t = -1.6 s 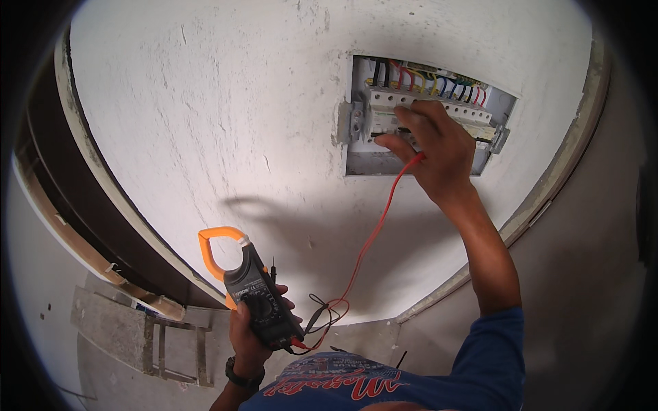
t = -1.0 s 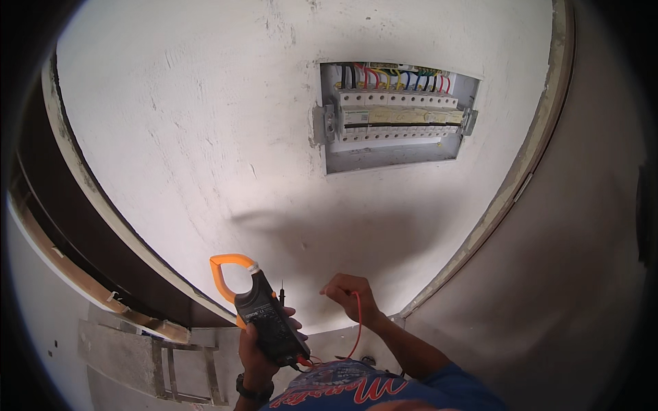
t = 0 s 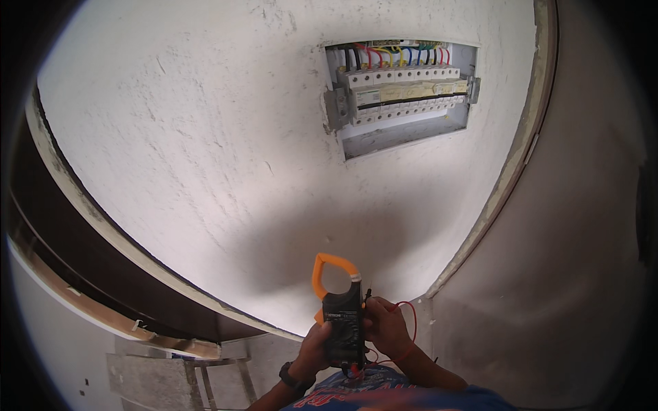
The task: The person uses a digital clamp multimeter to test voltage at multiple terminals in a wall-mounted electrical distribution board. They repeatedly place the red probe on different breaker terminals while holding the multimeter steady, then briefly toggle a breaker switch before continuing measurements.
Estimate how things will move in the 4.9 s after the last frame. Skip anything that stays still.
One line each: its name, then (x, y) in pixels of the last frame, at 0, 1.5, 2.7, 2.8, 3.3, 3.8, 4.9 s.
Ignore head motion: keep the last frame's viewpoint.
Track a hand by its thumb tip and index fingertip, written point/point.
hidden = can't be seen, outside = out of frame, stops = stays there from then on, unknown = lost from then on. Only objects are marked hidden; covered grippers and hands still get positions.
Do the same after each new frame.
black and orange clamp multimeter: (341, 312) (345, 190) (343, 171) (340, 170) (347, 163) (359, 156) (352, 170)
red test probe with lead: (394, 305) (456, 206) (408, 121) (395, 111) (377, 101) (389, 102) (396, 98)
left hand: (323, 322)/(351, 310) (318, 228)/(361, 183) (325, 206)/(357, 166) (325, 205)/(357, 165) (341, 194)/(362, 160) (345, 192)/(367, 158) (345, 204)/(372, 168)
right hand: (371, 299)/(361, 307) (442, 246)/(451, 210) (401, 135)/(407, 113) (390, 120)/(395, 101) (369, 105)/(372, 91) (366, 98)/(373, 89) (389, 103)/(394, 91)

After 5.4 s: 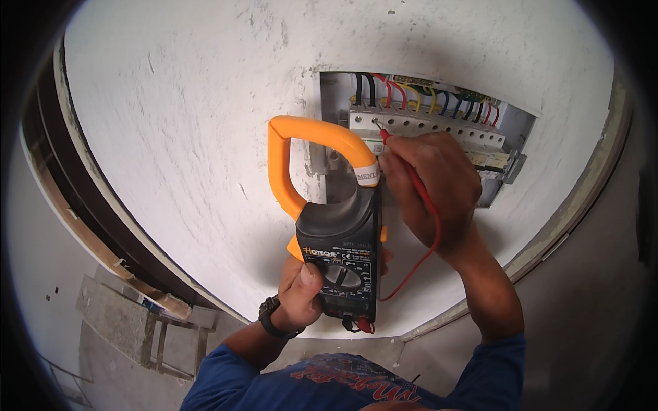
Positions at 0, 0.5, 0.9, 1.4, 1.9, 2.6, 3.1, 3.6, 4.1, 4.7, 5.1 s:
red test probe with lead: (401, 158) (396, 153) (396, 152) (396, 154) (395, 156) (396, 156) (395, 156) (395, 157) (422, 161) (432, 162) (433, 160)
left hand: (305, 270)/(362, 223) (302, 269)/(362, 225) (305, 272)/(362, 225) (309, 273)/(364, 223) (308, 268)/(363, 224) (305, 266)/(365, 227) (309, 267)/(365, 225) (308, 266)/(366, 226) (304, 264)/(364, 226) (292, 267)/(356, 231) (295, 271)/(362, 234)
right hand: (386, 157)/(395, 147) (383, 151)/(388, 140) (380, 150)/(393, 148) (381, 150)/(395, 151) (379, 151)/(395, 153) (380, 150)/(394, 152) (380, 152)/(394, 153) (380, 153)/(392, 152) (409, 160)/(417, 151) (422, 157)/(427, 149) (421, 152)/(427, 145)

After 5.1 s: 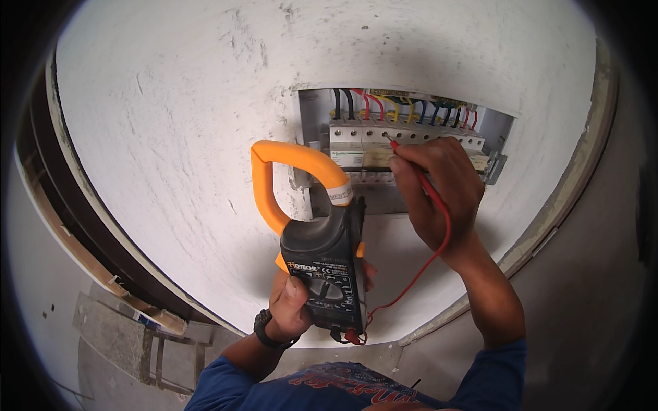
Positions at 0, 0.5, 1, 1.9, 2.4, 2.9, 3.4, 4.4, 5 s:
black and orange clamp multimeter: (317, 242) (314, 242) (317, 238) (330, 230) (331, 230) (333, 236) (338, 233) (347, 231) (343, 228)
left hand: (284, 281)/(348, 243) (283, 280)/(345, 240) (286, 275)/(349, 235) (301, 267)/(358, 228) (301, 266)/(358, 228) (301, 276)/(361, 235) (305, 271)/(363, 230) (318, 265)/(370, 227) (317, 264)/(370, 226)

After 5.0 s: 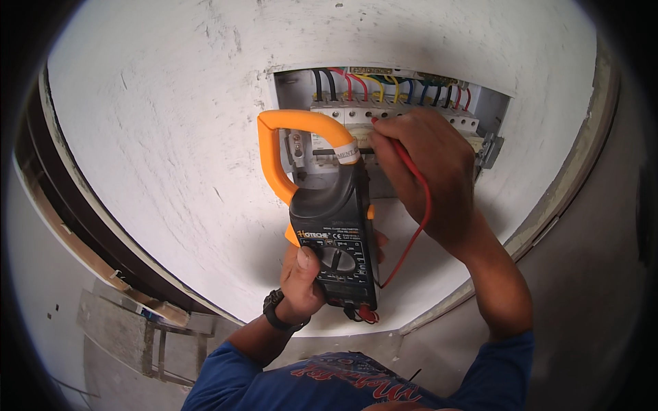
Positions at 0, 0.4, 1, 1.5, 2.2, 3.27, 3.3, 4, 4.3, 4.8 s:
black and orange clamp multimeter: (327, 214) (329, 214) (328, 215) (306, 225) (315, 218) (318, 217) (317, 217) (320, 216) (319, 216) (312, 216)
red test probe with lead: (395, 145) (395, 145) (397, 145) (388, 148) (382, 148) (379, 147) (378, 146) (380, 146) (382, 145) (387, 147)
left hand: (298, 250)/(358, 212) (299, 252)/(357, 212) (299, 254)/(355, 214) (270, 265)/(339, 223) (283, 257)/(345, 213) (289, 257)/(351, 217) (289, 257)/(350, 216) (288, 256)/(350, 215) (284, 254)/(350, 215) (282, 256)/(347, 217)
right hand: (381, 140)/(389, 139) (381, 139)/(388, 140) (383, 142)/(391, 139) (373, 146)/(377, 138) (368, 144)/(373, 135) (365, 139)/(369, 133) (365, 139)/(369, 133) (365, 140)/(368, 134) (367, 140)/(371, 131) (381, 153)/(378, 131)

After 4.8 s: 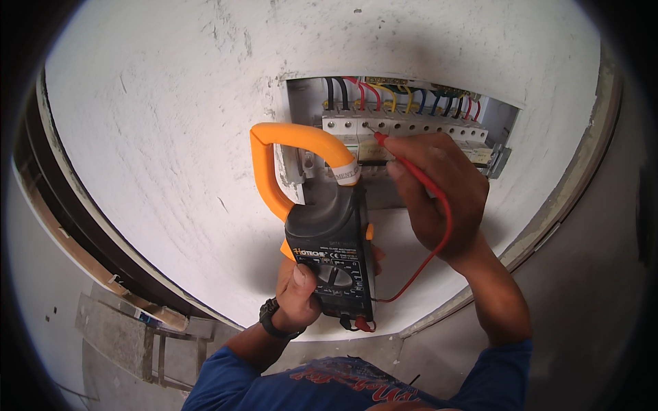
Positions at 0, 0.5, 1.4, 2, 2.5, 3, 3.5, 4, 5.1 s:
black and orange clamp multimeter: (323, 228) (326, 229) (327, 228) (326, 227) (328, 227) (326, 236) (349, 233) (349, 230) (362, 228)
red test probe with lead: (401, 159) (389, 163) (389, 161) (389, 161) (398, 161) (436, 163) (433, 167) (418, 164) (421, 162)
left hand: (294, 270)/(356, 227) (299, 272)/(358, 226) (301, 272)/(356, 224) (300, 269)/(357, 226) (300, 267)/(357, 225) (293, 281)/(356, 235) (326, 279)/(376, 229) (328, 273)/(377, 226) (343, 272)/(385, 224)
right hand: (394, 164)/(393, 143) (377, 164)/(382, 141) (376, 161)/(383, 139) (375, 161)/(384, 139) (383, 165)/(392, 146) (423, 168)/(434, 151) (420, 171)/(431, 153) (401, 165)/(414, 146) (403, 159)/(420, 143)

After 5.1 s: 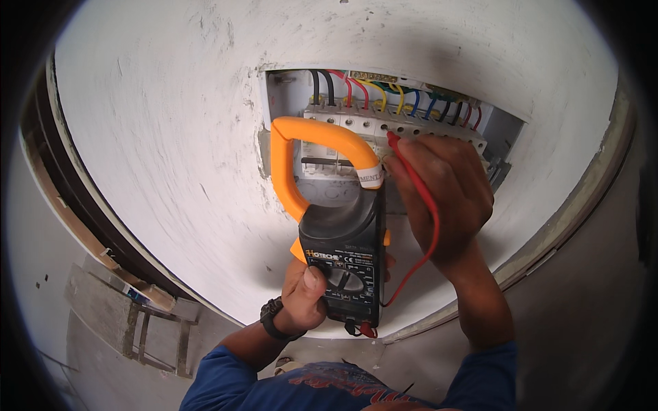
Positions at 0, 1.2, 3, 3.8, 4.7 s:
black and orange clamp multimeter: (338, 230) (359, 231) (357, 230) (349, 240) (360, 236)
red test probe with lead: (407, 166) (417, 160) (411, 162) (434, 167) (430, 168)
left hand: (309, 273)/(366, 229) (329, 274)/(377, 227) (330, 276)/(375, 228) (326, 291)/(373, 235) (340, 282)/(381, 232)
right hand: (390, 162)/(407, 146) (407, 158)/(414, 143) (394, 163)/(411, 148) (420, 170)/(438, 156) (423, 171)/(433, 153)

